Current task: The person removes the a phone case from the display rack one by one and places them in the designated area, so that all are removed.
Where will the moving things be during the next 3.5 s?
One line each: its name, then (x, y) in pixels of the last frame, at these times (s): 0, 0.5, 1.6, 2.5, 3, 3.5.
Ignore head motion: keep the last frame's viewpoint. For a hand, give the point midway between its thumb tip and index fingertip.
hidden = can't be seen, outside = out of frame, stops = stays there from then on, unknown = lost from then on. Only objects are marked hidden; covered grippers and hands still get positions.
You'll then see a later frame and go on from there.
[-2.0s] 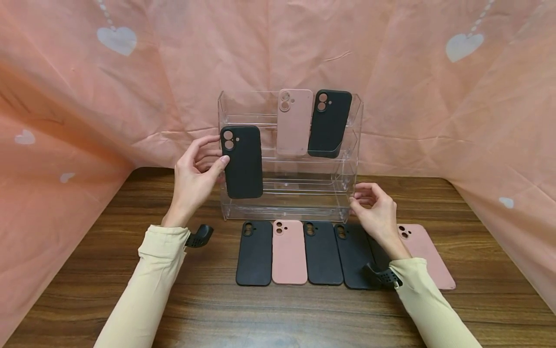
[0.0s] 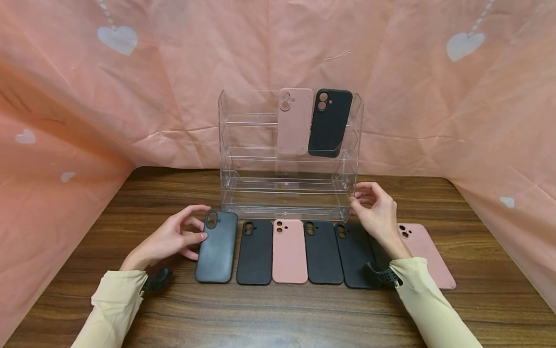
left hand: (214, 222) (219, 228) (219, 224) (246, 169) (269, 143) (281, 128)

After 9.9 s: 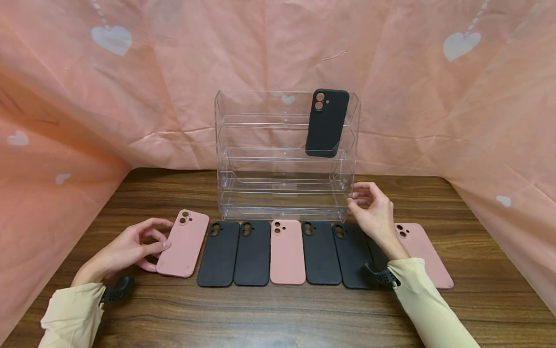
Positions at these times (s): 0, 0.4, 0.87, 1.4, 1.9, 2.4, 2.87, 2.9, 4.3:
pink phone case: (183, 243) (185, 249) (185, 252) stops
left hand: (177, 235) (180, 240) (180, 246) (179, 246) (187, 219) (213, 199) (234, 183) (235, 182) (299, 137)

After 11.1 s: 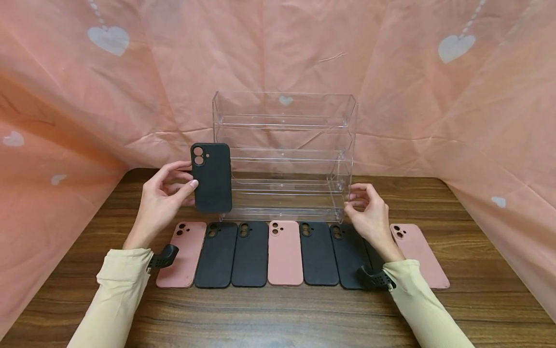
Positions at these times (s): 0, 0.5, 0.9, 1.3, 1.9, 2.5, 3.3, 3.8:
black phone case: (211, 178) (197, 189) (186, 200) (174, 211) (156, 230) (149, 244) (148, 249) (149, 252)
left hand: (200, 173) (186, 184) (175, 194) (165, 204) (148, 221) (144, 234) (144, 239) (147, 241)

